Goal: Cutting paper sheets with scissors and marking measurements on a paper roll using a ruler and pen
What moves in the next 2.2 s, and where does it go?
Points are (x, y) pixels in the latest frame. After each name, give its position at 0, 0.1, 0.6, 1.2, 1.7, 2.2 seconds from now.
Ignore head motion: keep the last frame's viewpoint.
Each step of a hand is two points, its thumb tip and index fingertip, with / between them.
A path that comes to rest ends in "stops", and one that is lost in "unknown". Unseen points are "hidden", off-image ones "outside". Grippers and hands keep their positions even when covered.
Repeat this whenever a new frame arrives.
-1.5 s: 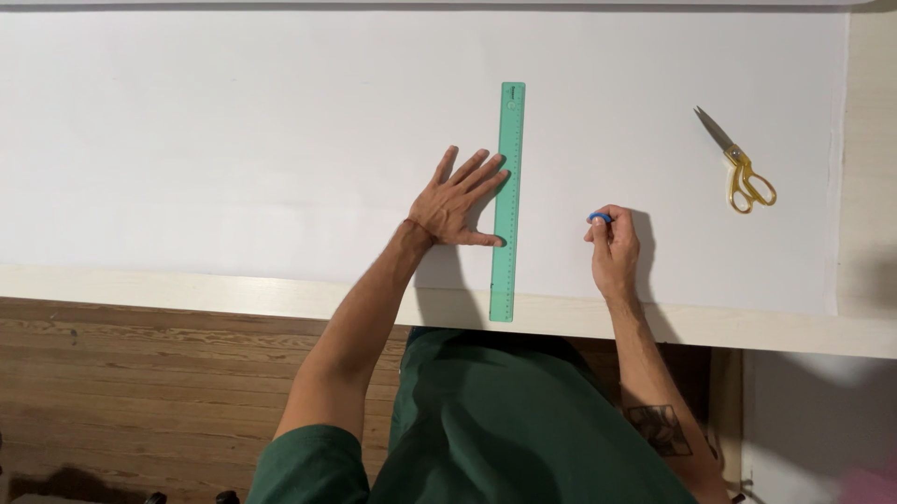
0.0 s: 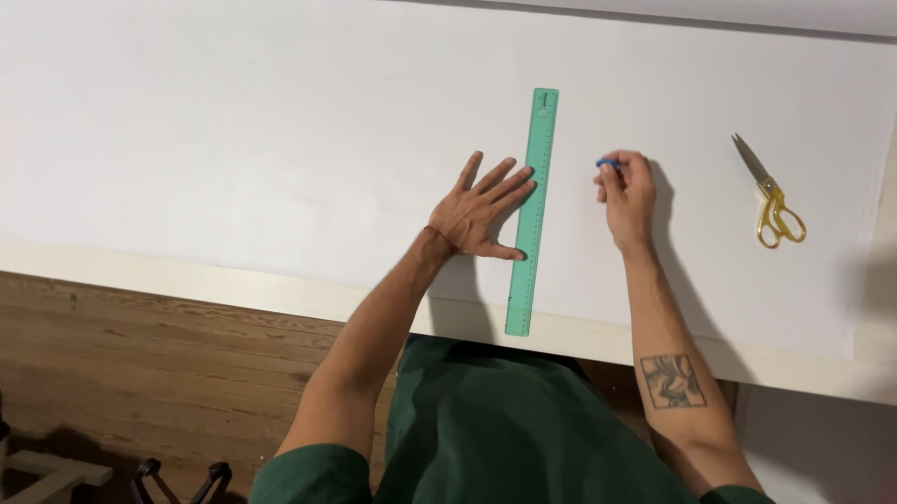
blue marking pen: (607, 164) (601, 143) (591, 106) (569, 93) (565, 93) (561, 95)
right hand: (607, 163)/(609, 158) (602, 143)/(604, 138) (589, 107)/(591, 99) (565, 95)/(562, 89) stops

